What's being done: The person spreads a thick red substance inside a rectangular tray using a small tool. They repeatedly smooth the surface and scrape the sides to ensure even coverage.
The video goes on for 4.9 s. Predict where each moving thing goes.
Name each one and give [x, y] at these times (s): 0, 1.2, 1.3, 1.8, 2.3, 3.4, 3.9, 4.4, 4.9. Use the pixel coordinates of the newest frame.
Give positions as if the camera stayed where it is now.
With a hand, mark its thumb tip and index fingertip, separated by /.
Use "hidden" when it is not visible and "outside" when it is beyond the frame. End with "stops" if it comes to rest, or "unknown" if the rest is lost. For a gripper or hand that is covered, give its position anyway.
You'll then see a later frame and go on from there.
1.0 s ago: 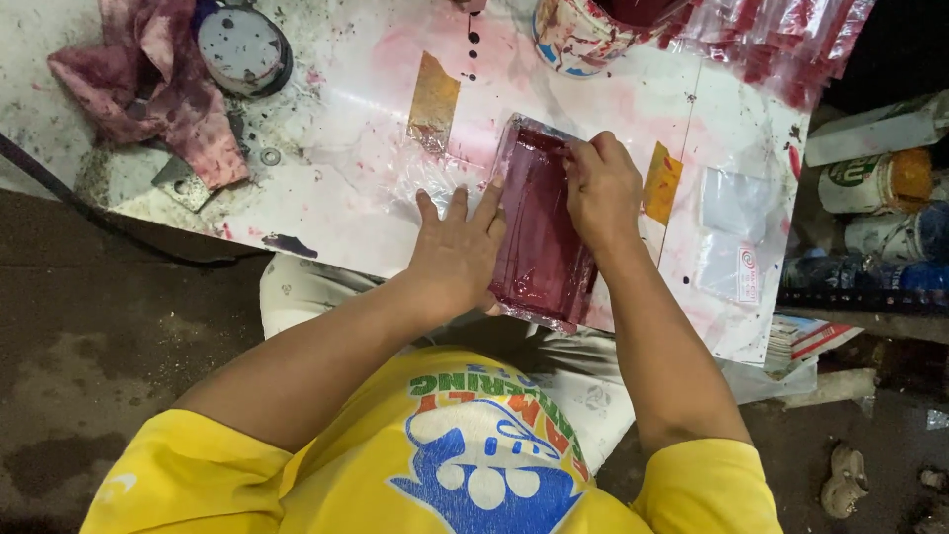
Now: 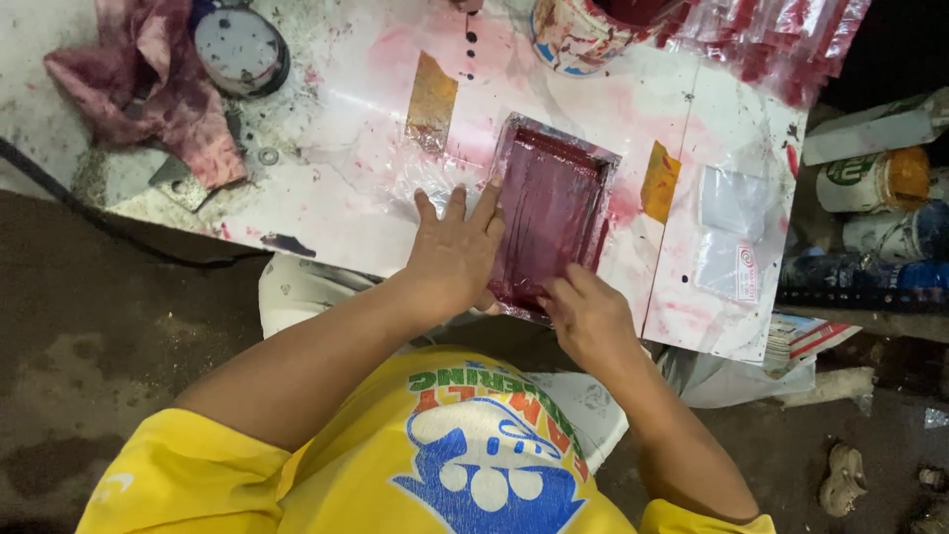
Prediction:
small red-stained scraper: [544, 300] [531, 292] [533, 291] [553, 175] [566, 161] [563, 160] [535, 282] [564, 173] [569, 172]
right hand: [543, 295]/[544, 292] [528, 279]/[531, 278] [535, 277]/[530, 271] [556, 181]/[558, 173] [569, 165]/[573, 157] [563, 155]/[569, 149] [539, 281]/[542, 279] [561, 178]/[573, 178] [578, 168]/[588, 162]

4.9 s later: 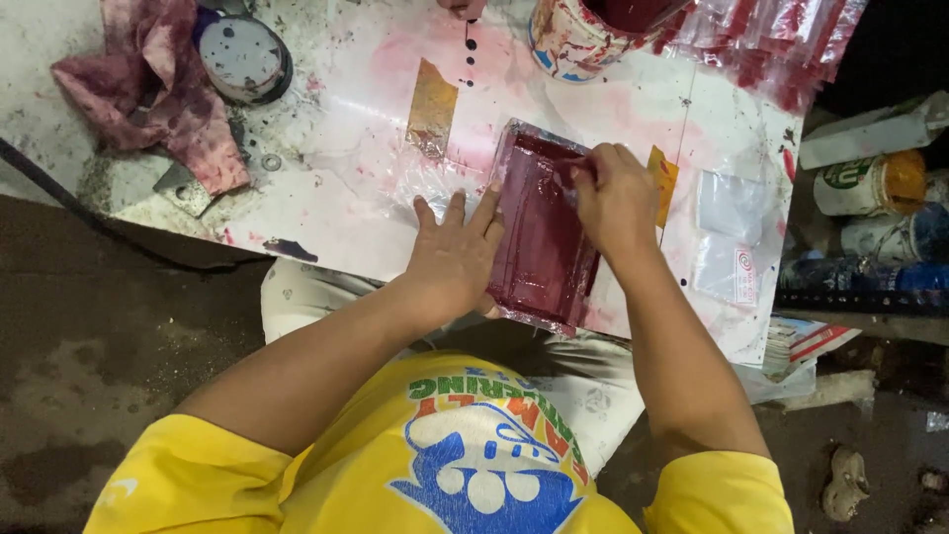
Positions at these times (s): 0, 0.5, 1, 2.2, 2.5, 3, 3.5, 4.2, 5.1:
small red-stained scraper: [569, 177] [558, 194] [545, 301] [568, 175] [567, 160] [535, 308] [532, 294] [565, 173] [557, 157]
right hand: [579, 172]/[589, 167] [560, 188]/[567, 193] [545, 296]/[548, 302] [576, 177]/[585, 151] [567, 161]/[569, 155] [538, 307]/[543, 313] [537, 282]/[528, 272] [568, 174]/[584, 161] [561, 156]/[560, 145]

